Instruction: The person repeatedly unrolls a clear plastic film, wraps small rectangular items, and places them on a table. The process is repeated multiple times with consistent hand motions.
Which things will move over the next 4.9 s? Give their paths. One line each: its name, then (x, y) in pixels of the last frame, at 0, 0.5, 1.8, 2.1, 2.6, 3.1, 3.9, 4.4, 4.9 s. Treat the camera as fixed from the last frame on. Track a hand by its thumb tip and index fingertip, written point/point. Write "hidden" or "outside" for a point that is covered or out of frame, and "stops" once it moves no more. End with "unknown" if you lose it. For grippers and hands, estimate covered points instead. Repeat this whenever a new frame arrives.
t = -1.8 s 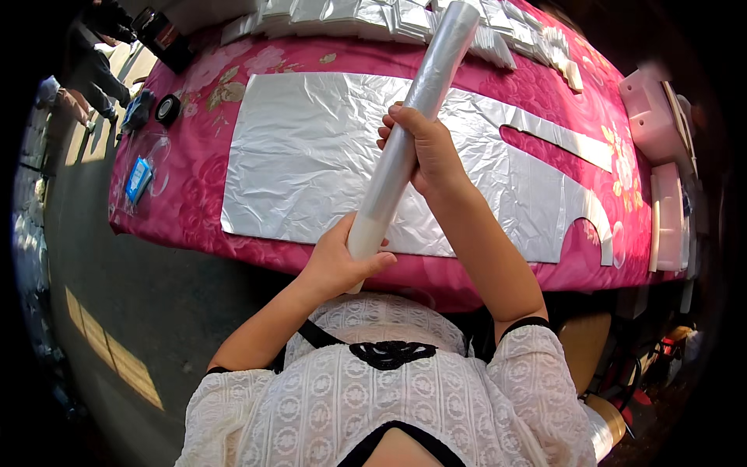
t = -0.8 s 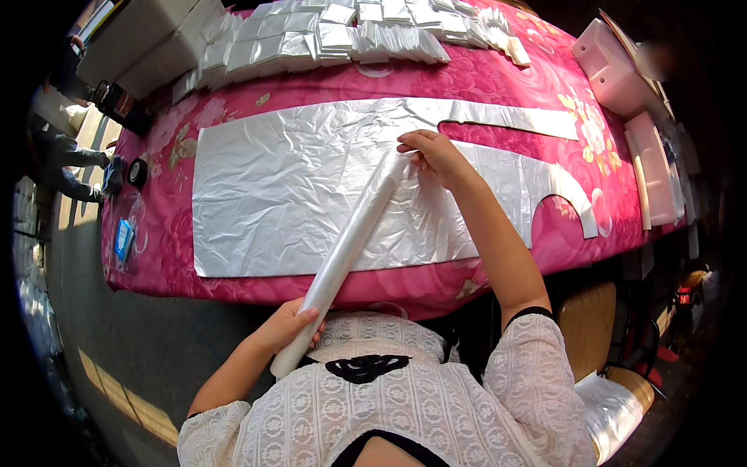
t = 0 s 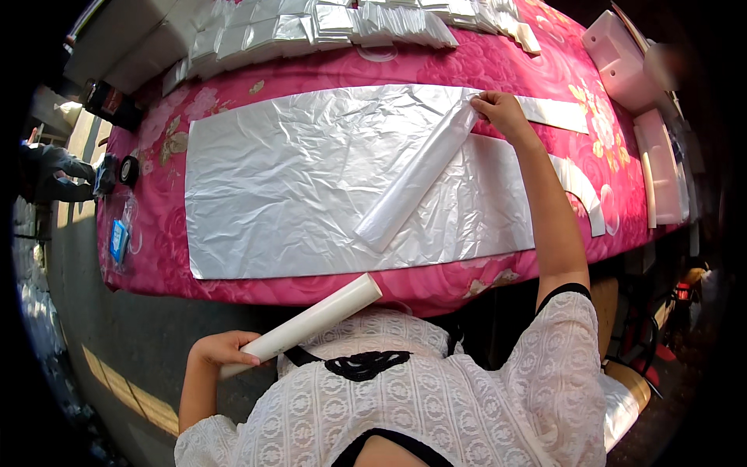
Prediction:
white plastic tube: (301, 326) (373, 207) (383, 224) (376, 203) (376, 203) (378, 204) (384, 126) stops
thin clear plastic apron: (420, 175) (386, 175) (379, 189) (379, 180) (377, 179) (381, 183) (379, 210) (380, 218) (380, 184)
left hand: (260, 365)/(272, 351) (367, 284)/(382, 235) (383, 299)/(398, 270) (382, 300)/(397, 274) (384, 301)/(399, 275) (385, 299)/(399, 273) (361, 310)/(377, 295) (368, 288)/(372, 232) (385, 255)/(379, 204)
right hand: (471, 101)/(469, 104) (400, 109)/(405, 116) (401, 232)/(381, 204) (397, 121)/(389, 107) (379, 133)/(384, 137) (398, 219)/(383, 189) (401, 259)/(373, 243) (405, 249)/(389, 234) (393, 198)/(402, 213)

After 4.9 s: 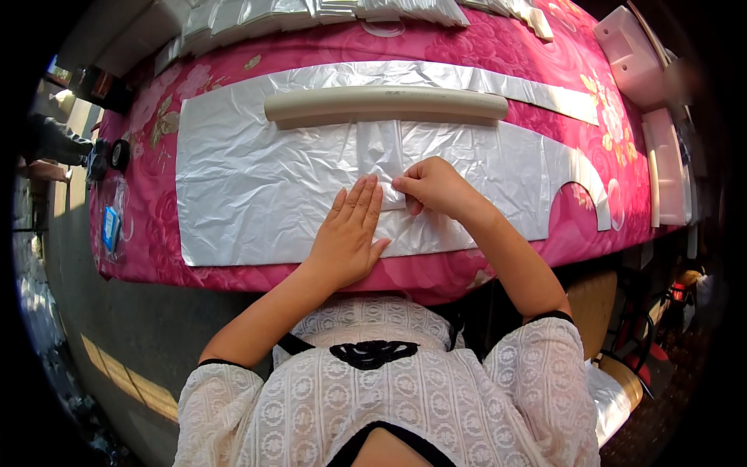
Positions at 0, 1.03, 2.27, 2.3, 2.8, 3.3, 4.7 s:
white plastic tube: (386, 103) (386, 103) (386, 103) (386, 103) (386, 103) (386, 103) (446, 176)
thin clear plastic apron: (381, 166) (386, 205) (381, 176) (381, 176) (308, 289) (462, 47) (475, 17)
thin clear plastic apron: (338, 161) (338, 161) (338, 161) (338, 161) (338, 161) (338, 161) (407, 165)
left hand: (385, 240)/(379, 187) (367, 246)/(378, 209) (407, 214)/(369, 144) (404, 214)/(366, 144) (311, 300)/(323, 293) (340, 256)/(338, 219) (457, 262)/(464, 203)
right hand: (394, 181)/(403, 196) (411, 217)/(398, 210) (412, 201)/(422, 179) (412, 200)/(421, 175) (292, 305)/(285, 256) (478, 64)/(473, 61) (580, 180)/(584, 168)

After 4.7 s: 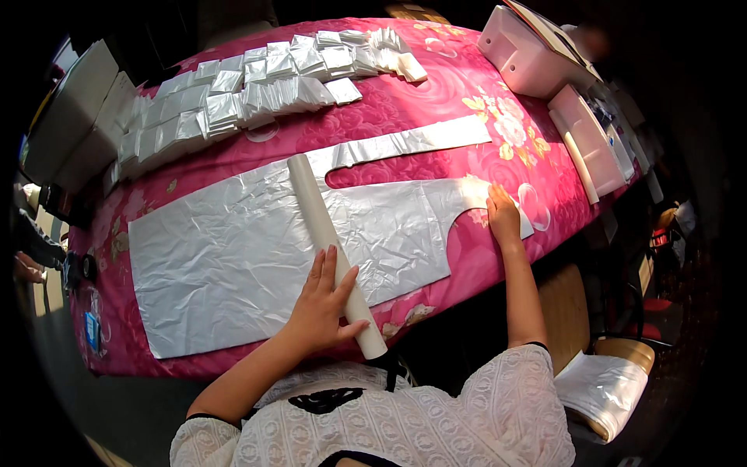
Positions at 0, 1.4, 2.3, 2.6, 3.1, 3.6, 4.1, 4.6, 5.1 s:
white plastic tube: (331, 251) (342, 257) (339, 258) (339, 258) (343, 252) (329, 259) (198, 298) (157, 306) (179, 276)
thin clear plastic apron: (298, 251) (244, 263) (271, 243) (246, 245) (227, 256) (210, 272) (150, 298) (147, 293) (161, 252)
left hand: (365, 321)/(354, 270) (299, 279)/(304, 248) (325, 278)/(315, 240) (327, 275)/(314, 238) (335, 274)/(321, 236) (317, 286)/(289, 234) (162, 371)/(160, 342) (198, 376)/(160, 359) (194, 387)/(227, 345)
right hand: (488, 200)/(489, 187) (362, 349)/(378, 345) (447, 119)/(434, 113) (376, 83)/(344, 71) (155, 353)/(151, 323) (344, 299)/(323, 262) (222, 309)/(200, 290) (141, 308)/(124, 278) (144, 259)/(159, 233)

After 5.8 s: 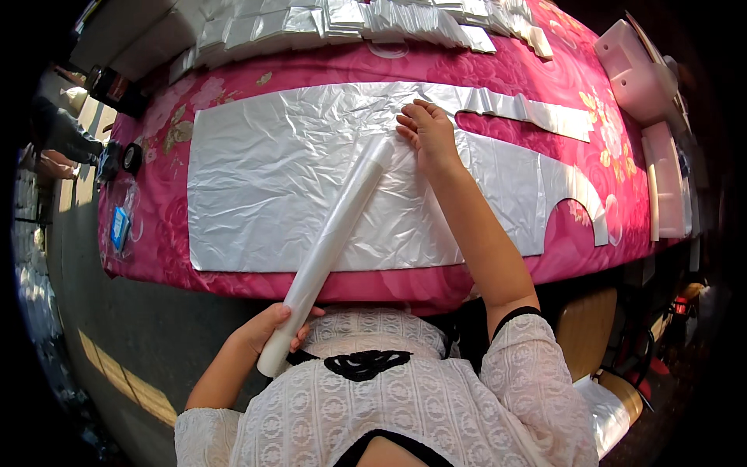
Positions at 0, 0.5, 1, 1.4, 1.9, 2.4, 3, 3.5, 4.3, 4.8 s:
white plastic tube: (328, 251) (321, 259) (292, 322) (358, 230) (366, 213) (424, 158) (382, 200) (370, 118) stops
thin clear plastic apron: (342, 222) (336, 229) (416, 166) (390, 167) (383, 167) (371, 188) (371, 179) (373, 203) (370, 188) (373, 173)
left hand: (286, 309)/(319, 313) (287, 328)/(315, 317) (258, 375)/(270, 362) (297, 259)/(304, 226) (379, 306)/(388, 248) (397, 319)/(397, 257) (372, 300)/(386, 264) (354, 307)/(371, 288) (354, 229)/(354, 200) (381, 249)/(375, 197)
right hand: (407, 105)/(410, 101) (371, 153)/(373, 161) (469, 91)/(468, 98) (422, 94)/(423, 100) (415, 86)/(417, 81) (453, 181)/(446, 150) (416, 206)/(393, 181) (405, 196)/(373, 181) (392, 220)/(389, 214) (389, 204)/(394, 193)

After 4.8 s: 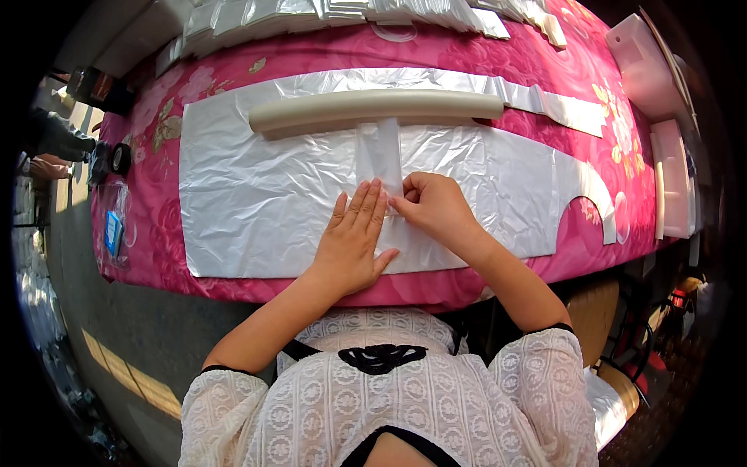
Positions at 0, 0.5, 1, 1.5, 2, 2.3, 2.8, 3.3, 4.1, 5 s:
thin clear plastic apron: (381, 167) (380, 169) (379, 210) (373, 210) (366, 182) (364, 179) (374, 183) (376, 180) (325, 304) (496, 29)
left hand: (390, 248)/(383, 194) (365, 218)/(372, 206) (371, 270)/(378, 250) (351, 248)/(367, 221) (349, 200)/(321, 159) (350, 197)/(315, 156) (400, 216)/(360, 147) (393, 211)/(352, 143) (314, 314)/(311, 309) (347, 249)/(354, 222)
right hand: (398, 202)/(403, 189) (403, 197)/(388, 166) (399, 220)/(379, 207) (403, 229)/(388, 218) (382, 186)/(394, 193) (379, 178)/(396, 194) (382, 178)/(396, 193) (403, 204)/(412, 186) (316, 300)/(301, 277) (508, 36)/(521, 38)

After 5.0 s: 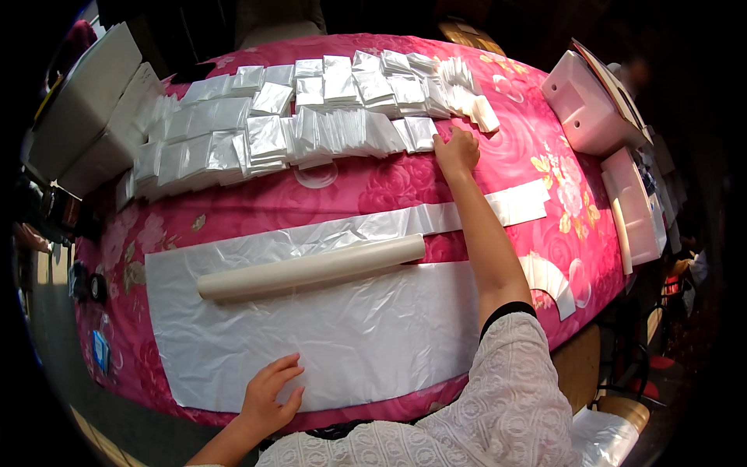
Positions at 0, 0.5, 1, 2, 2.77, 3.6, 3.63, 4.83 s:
white plastic tube: (310, 269) (345, 297) (383, 340) (391, 343) (392, 340) (390, 337) (390, 337) (368, 343)
thin clear plastic apron: (321, 318) (321, 318) (329, 312) (307, 303) (317, 308) (324, 323) (323, 324) (314, 321)
left hand: (301, 390)/(301, 370) (321, 358)/(317, 326) (401, 381)/(390, 331) (209, 356)/(213, 350) (374, 344)/(367, 307) (376, 345)/(367, 307) (376, 345)/(368, 307) (318, 356)/(300, 315)
right hand: (435, 136)/(450, 132) (402, 359)/(407, 326) (516, 279)/(519, 261) (406, 420)/(431, 397) (402, 385)/(416, 384) (557, 170)/(539, 150) (536, 175)/(514, 151) (354, 385)/(337, 352)

